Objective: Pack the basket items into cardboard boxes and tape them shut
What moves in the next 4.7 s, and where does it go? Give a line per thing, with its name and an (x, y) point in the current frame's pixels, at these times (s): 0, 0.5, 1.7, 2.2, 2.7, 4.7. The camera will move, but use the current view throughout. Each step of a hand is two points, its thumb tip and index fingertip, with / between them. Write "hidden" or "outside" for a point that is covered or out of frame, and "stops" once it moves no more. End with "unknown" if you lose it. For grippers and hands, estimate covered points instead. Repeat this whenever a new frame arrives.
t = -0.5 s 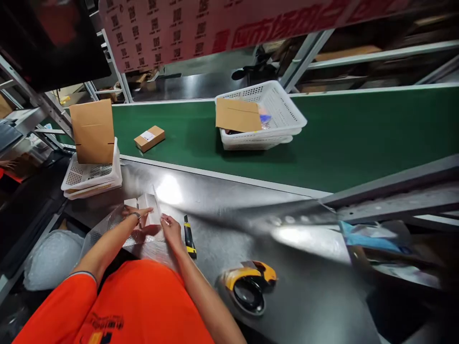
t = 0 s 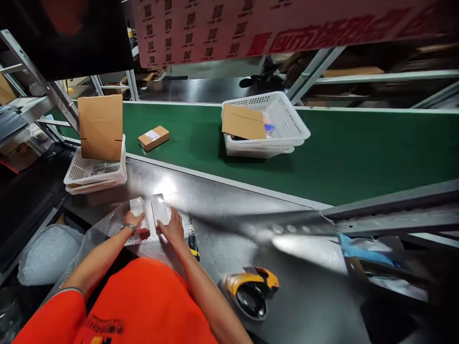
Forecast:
small white and pink product box: (146, 216) (152, 216) (151, 217) (158, 215) (157, 213) (154, 222)
clear bubble wrap sheet: (136, 232) (138, 229) (131, 227) (144, 230) (147, 237) (141, 237)
right hand: (160, 220)/(169, 208) (153, 226)/(161, 212) (160, 219)/(162, 216) (166, 219)/(169, 210) (164, 221)/(167, 209) (156, 236)/(164, 212)

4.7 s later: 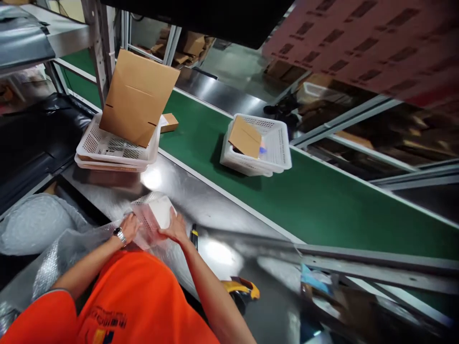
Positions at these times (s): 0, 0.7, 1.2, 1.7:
small white and pink product box: (159, 216) (168, 212) (190, 199) (190, 199)
clear bubble wrap sheet: (143, 227) (145, 227) (147, 218) (148, 218)
left hand: (140, 222)/(142, 219) (119, 216)/(120, 220) (116, 203)/(117, 208) (115, 201)/(115, 205)
right hand: (160, 230)/(171, 208) (163, 220)/(170, 200) (190, 200)/(195, 190) (190, 209)/(189, 194)

